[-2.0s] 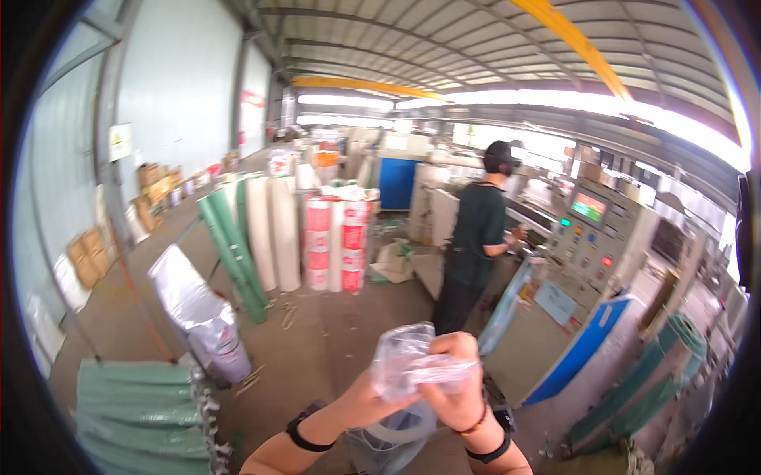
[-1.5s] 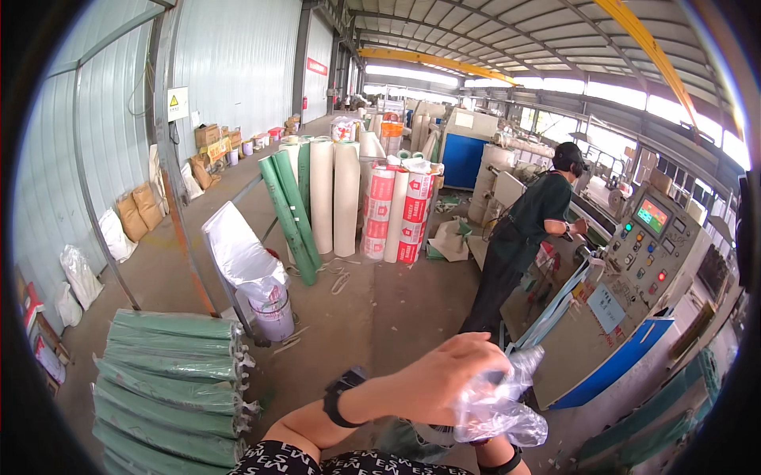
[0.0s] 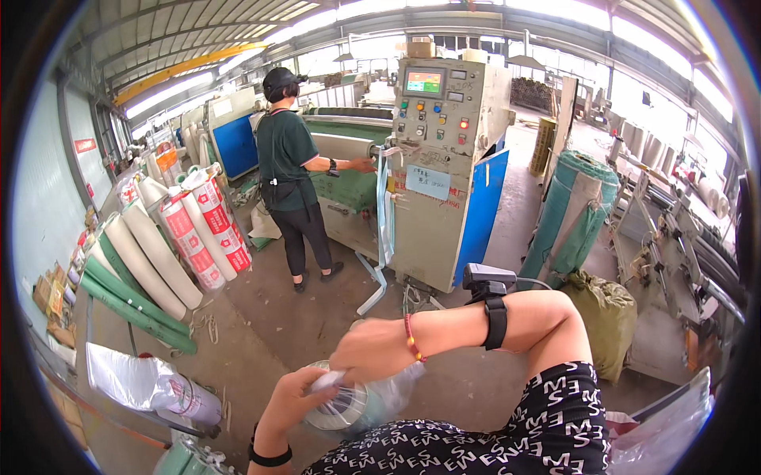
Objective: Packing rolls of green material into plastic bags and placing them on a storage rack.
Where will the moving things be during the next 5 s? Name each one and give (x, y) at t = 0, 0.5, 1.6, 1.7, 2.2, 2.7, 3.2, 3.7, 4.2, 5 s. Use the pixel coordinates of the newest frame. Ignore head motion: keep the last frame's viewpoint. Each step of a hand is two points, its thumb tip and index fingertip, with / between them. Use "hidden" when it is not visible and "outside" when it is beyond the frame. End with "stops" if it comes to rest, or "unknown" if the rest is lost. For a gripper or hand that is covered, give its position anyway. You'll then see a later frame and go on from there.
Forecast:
green roll wrapped in clear plastic: (351, 404) (370, 410) (341, 349) (337, 347) (363, 381) (376, 387) (372, 390) (380, 390) (381, 388) (371, 383)
left hand: (337, 388)/(338, 393) (323, 393)/(296, 366) (322, 335)/(324, 328) (322, 334)/(324, 325) (351, 371)/(354, 371) (367, 382)/(370, 360) (355, 377)/(361, 364) (360, 370)/(357, 358) (359, 367)/(354, 354) (351, 370)/(344, 354)
right hand: (353, 373)/(343, 361) (316, 394)/(321, 389) (343, 369)/(336, 357) (349, 372)/(342, 363) (375, 363)/(364, 361) (368, 350)/(367, 335) (364, 377)/(364, 358) (379, 370)/(378, 357) (379, 363)/(373, 346) (375, 364)/(355, 351)

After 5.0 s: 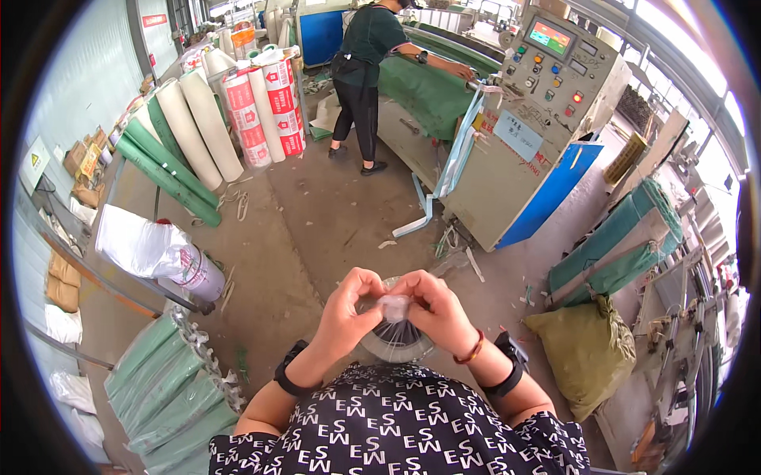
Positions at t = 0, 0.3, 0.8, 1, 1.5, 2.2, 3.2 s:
left hand: (379, 310)/(380, 290) (387, 306)/(384, 288) (386, 299)/(382, 291) (389, 298)/(388, 287) (411, 328)/(408, 307) (404, 337)/(401, 331) (379, 328)/(380, 299)
right hand: (409, 314)/(394, 291) (415, 303)/(401, 279) (415, 316)/(387, 297) (402, 313)/(394, 303) (434, 315)/(420, 293) (434, 362)/(409, 343) (384, 331)/(389, 285)

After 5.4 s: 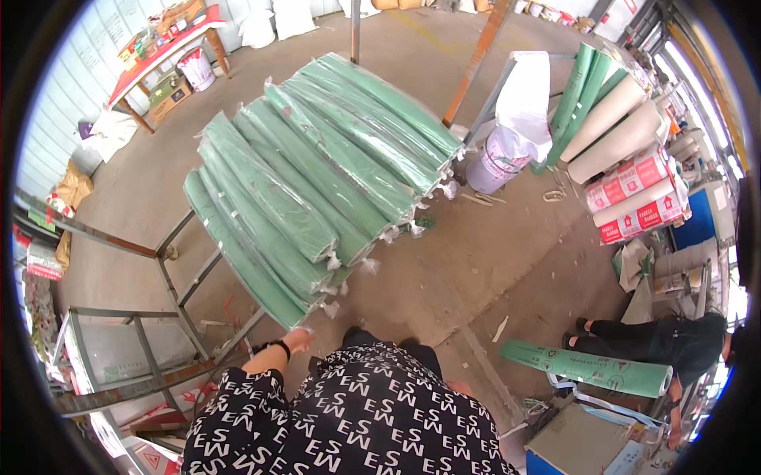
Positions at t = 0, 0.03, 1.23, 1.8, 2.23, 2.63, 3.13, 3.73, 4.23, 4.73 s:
green roll wrapped in clear plastic: (268, 192) (268, 192) (304, 182) (426, 88) (426, 88) (426, 88) (426, 88) hidden hidden hidden
clear plastic bag: hidden hidden hidden hidden hidden (510, 105) (538, 99) (604, 203) (602, 325) (611, 343)
left hand: (311, 348)/(310, 347) (313, 336)/(313, 335) (318, 269)/(307, 254) (384, 235)/(380, 239) (522, 181)/(517, 179) (516, 146)/(516, 138) (541, 114)/(538, 117) (612, 232)/(612, 238) (615, 322)/(613, 327) (621, 324)/(618, 324)

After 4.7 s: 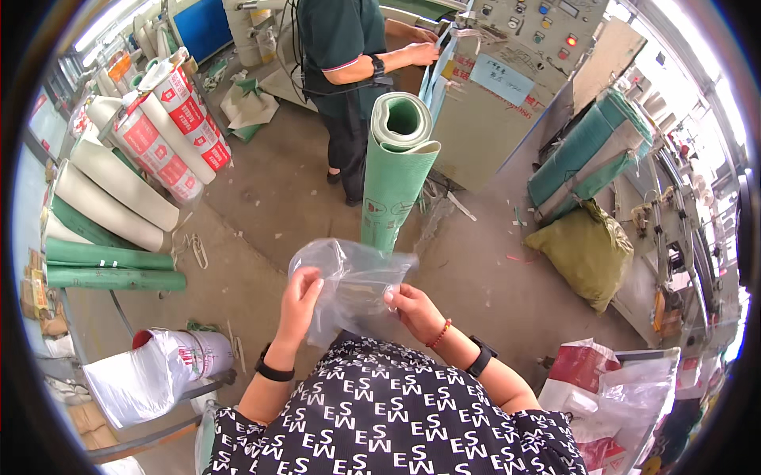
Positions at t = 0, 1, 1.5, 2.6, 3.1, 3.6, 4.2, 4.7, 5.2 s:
green roll with printed markings: (394, 172) (394, 172) (394, 172) (394, 172) (273, 236) (324, 248) (501, 371) (589, 403) (597, 471)
clear plastic bag: (351, 289) (378, 212) (336, 124) (377, 182) (255, 263) (267, 247) (447, 331) (595, 390) (651, 461)
left hand: (318, 279)/(319, 279) (243, 248)/(250, 251) (315, 96)/(320, 95) (352, 213)/(354, 209) (319, 278)/(321, 279) (342, 285)/(347, 291) (475, 353)/(478, 356) (588, 359)/(590, 358) (661, 456)/(672, 443)
right hand: (386, 293)/(383, 296) (465, 162)/(416, 143) (387, 61)/(377, 62) (396, 227)/(395, 226) (348, 251)/(347, 252) (354, 260)/(352, 261) (518, 362)/(510, 358) (648, 349)/(643, 356) unknown

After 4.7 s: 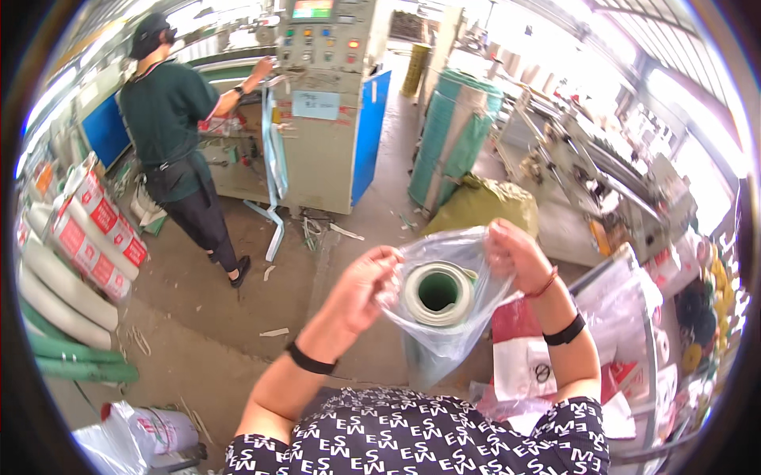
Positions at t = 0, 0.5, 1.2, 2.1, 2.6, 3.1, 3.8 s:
green roll with printed markings: (438, 311) (460, 372) (331, 346) (255, 382) (130, 394) (245, 378) (244, 372)
clear plastic bag: (446, 297) (513, 307) (322, 281) (282, 314) (227, 345) (251, 339) (294, 341)
left hand: (394, 262)/(398, 262) (388, 237)/(399, 209) (308, 268)/(290, 203) (230, 300)/(317, 331) (187, 300)/(235, 286) (237, 296)/(231, 288) (282, 334)/(279, 323)
right hand: (498, 231)/(501, 241) (617, 223)/(607, 206) (348, 269)/(346, 224) (274, 221)/(282, 249) (303, 374)/(297, 352) (257, 335)/(234, 323) (286, 307)/(292, 282)

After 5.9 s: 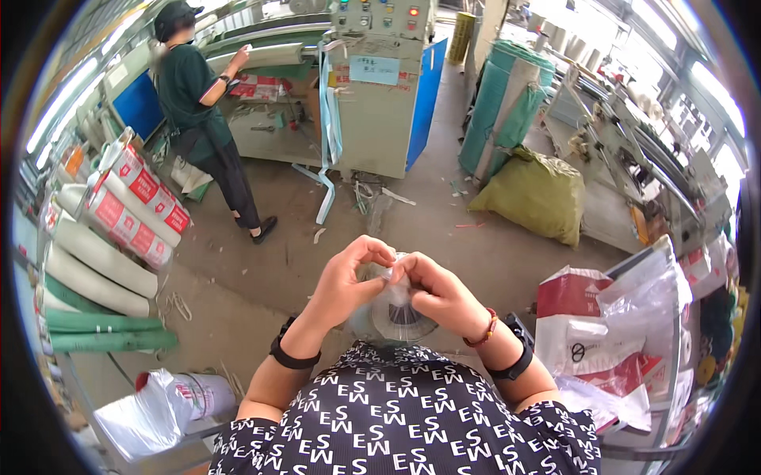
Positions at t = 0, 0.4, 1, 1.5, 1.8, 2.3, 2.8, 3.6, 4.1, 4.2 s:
green roll with printed markings: (396, 316) (397, 315) (393, 321) (375, 318) (370, 319) (332, 339) (380, 357) outside outside outside
clear plastic bag: (396, 306) (397, 305) (397, 313) (385, 315) (370, 309) (338, 327) (380, 357) outside outside outside
left hand: (383, 280)/(385, 257) (381, 284)/(386, 272) (382, 318)/(380, 299) (380, 326)/(376, 315) (322, 317)/(318, 273) (331, 377)/(343, 367) (346, 366)/(340, 343) outside (385, 462)/(383, 461) (364, 474)/(364, 474)
right hand: (410, 303)/(393, 278) (398, 296)/(393, 282) (415, 320)/(404, 298) (406, 354)/(428, 343) (347, 333)/(360, 296) (348, 322)/(322, 310) (543, 221)/(516, 213) (370, 419)/(364, 414) (411, 338)/(408, 335) (418, 322)/(417, 319)

